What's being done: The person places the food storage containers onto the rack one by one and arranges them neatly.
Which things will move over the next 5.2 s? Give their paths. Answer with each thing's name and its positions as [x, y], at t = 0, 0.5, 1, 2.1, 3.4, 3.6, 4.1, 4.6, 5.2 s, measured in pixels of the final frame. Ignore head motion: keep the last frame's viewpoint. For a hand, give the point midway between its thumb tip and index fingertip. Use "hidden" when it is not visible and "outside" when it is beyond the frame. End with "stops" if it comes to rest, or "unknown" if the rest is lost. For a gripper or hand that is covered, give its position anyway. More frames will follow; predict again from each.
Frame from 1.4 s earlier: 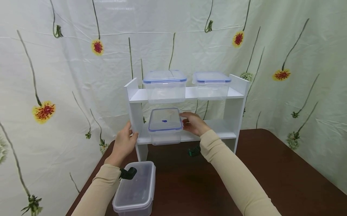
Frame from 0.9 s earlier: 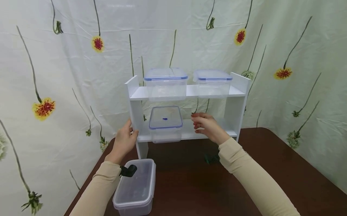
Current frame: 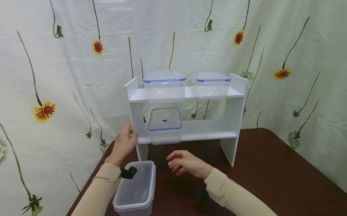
clear food container with white-rimmed lid: [136, 190] [136, 190] [135, 190] [137, 190] [169, 194] [178, 192] [211, 182] [220, 144] [214, 130]
right hand: [161, 162] [150, 170] [147, 173] [146, 173] [172, 177] [180, 176] [211, 161] [219, 129] [216, 118]

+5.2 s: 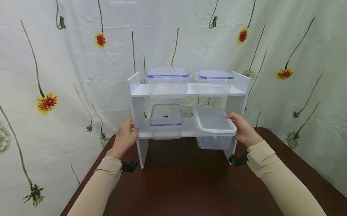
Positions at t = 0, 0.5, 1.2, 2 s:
clear food container with white-rimmed lid: [214, 127] [211, 122] [209, 121] hidden
right hand: [217, 115] [214, 112] [211, 110] unknown

